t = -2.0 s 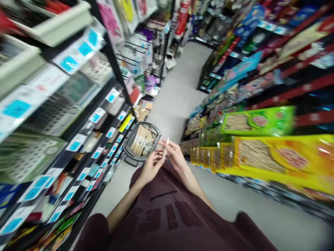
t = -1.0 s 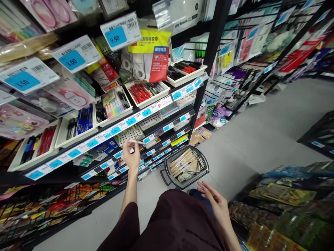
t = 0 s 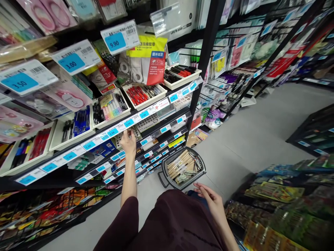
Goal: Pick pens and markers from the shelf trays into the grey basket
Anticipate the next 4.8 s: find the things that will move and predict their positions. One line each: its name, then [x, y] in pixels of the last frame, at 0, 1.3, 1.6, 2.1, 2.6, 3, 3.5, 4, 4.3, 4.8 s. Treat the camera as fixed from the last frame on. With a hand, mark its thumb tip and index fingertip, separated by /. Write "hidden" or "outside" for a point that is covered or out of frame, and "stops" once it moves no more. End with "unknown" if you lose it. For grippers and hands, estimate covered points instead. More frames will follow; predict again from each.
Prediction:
right hand: [201, 187]/[197, 184] [202, 186]/[197, 184] [199, 185]/[194, 183] [199, 184]/[195, 183] [206, 170]/[203, 170] [206, 176]/[204, 178] [197, 189]/[205, 190] [200, 181]/[202, 181] [200, 180]/[201, 180] [198, 184]/[200, 183]

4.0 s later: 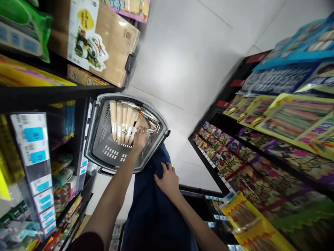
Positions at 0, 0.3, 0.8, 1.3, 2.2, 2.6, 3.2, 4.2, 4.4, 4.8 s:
white pen: hidden hidden [135, 145] outside hidden hidden hidden hidden hidden hidden
left hand: [147, 136]/[148, 130] [147, 133]/[149, 132] [131, 157]/[136, 153] outside unknown
right hand: [157, 175]/[161, 163] [157, 173]/[160, 162] [155, 188]/[159, 175] outside unknown

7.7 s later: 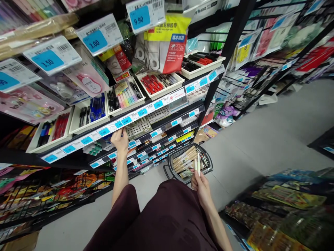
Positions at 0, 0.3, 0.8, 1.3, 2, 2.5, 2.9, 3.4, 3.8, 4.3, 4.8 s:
white and pale green pen: [196, 166] [198, 164] [201, 167] [199, 171] [199, 162] [201, 164] [203, 164] [204, 162] [201, 159] [199, 160] [162, 139]
white and pale green pen: [199, 164] [201, 162] [203, 163] [204, 161] [205, 163] [207, 160] [210, 160] [212, 159] [207, 156] [207, 156] [208, 161]
left hand: [124, 128]/[124, 127] [124, 126]/[124, 125] [128, 115]/[124, 120] [145, 137]/[147, 135] [199, 176]/[197, 173] [198, 176]/[199, 173] [199, 178]/[200, 172] [201, 176]/[202, 170] [197, 172]/[198, 168] [198, 171]/[200, 168] [166, 147]/[163, 144]
right hand: [196, 172]/[190, 171] [197, 170]/[192, 170] [203, 168]/[196, 169] [203, 166]/[196, 168] [198, 169]/[193, 166] [201, 167]/[195, 166] [204, 166]/[196, 165] [206, 164]/[199, 162] [201, 162]/[196, 163] [202, 162]/[196, 161] [202, 166]/[198, 165]

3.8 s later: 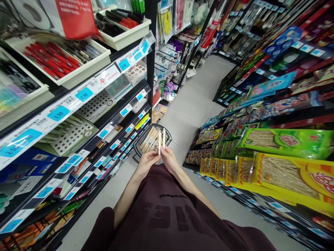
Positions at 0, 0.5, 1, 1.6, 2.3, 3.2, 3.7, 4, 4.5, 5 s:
white and pale green pen: [160, 143] [159, 145] [113, 141] [60, 138] hidden hidden hidden hidden hidden hidden
white and pale green pen: [164, 138] [164, 138] [166, 143] [172, 144] [178, 145] [173, 145] [168, 147] [165, 150] [160, 150] [159, 152]
left hand: [161, 157]/[160, 152] [161, 155]/[162, 151] [121, 148]/[117, 146] [69, 135]/[66, 134] [78, 129]/[79, 129] [82, 129]/[76, 128] [169, 154]/[170, 148] [165, 153]/[164, 145] [161, 151]/[159, 147] [159, 148]/[158, 148]
right hand: [161, 147]/[157, 149] [161, 146]/[157, 147] [162, 149]/[159, 150] [169, 150]/[165, 151] [174, 150]/[170, 151] [170, 151]/[166, 155] [167, 155]/[164, 158] [165, 159]/[160, 158] [163, 159]/[158, 162] [163, 158]/[156, 162]

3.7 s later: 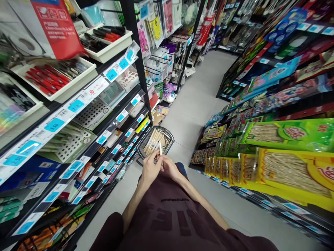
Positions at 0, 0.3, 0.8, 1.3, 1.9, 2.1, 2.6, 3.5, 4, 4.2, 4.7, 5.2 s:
white and pale green pen: [161, 149] [158, 151] [153, 152] [152, 155] [153, 154] [151, 153] [151, 153] [149, 153] [79, 152] [61, 152] [65, 144] hidden
left hand: [162, 155]/[163, 150] [158, 155]/[157, 147] [153, 153]/[152, 149] [151, 150]/[151, 150] [145, 145]/[152, 146] [147, 145]/[152, 144] [145, 145]/[151, 145] [145, 150]/[146, 148] [83, 150]/[70, 147] [66, 151]/[47, 148] [69, 143]/[62, 136] [69, 135]/[68, 132]
right hand: [161, 157]/[158, 160] [158, 161]/[154, 160] [156, 161]/[152, 164] [157, 160]/[151, 164] [155, 162]/[162, 161] [155, 162]/[163, 161] [156, 161]/[161, 159] [158, 157]/[159, 160] [155, 160]/[155, 162] [156, 161]/[155, 163] [157, 162]/[157, 165] [157, 164]/[157, 166]

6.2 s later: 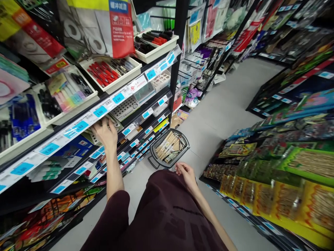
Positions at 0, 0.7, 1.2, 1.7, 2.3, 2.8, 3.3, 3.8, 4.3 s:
left hand: [110, 121]/[106, 117] [173, 171]/[175, 172] [174, 170]/[176, 171] [174, 163]/[176, 164] [168, 160]/[168, 162] [170, 145]/[170, 147] [182, 140]/[183, 141] [173, 145]/[173, 146] [177, 142]/[178, 143]
right hand: [178, 163]/[175, 166] [176, 170]/[174, 168] [180, 169]/[178, 168] [179, 162]/[179, 160] [186, 153]/[187, 152] [192, 146]/[191, 146] [184, 139]/[186, 138] stops

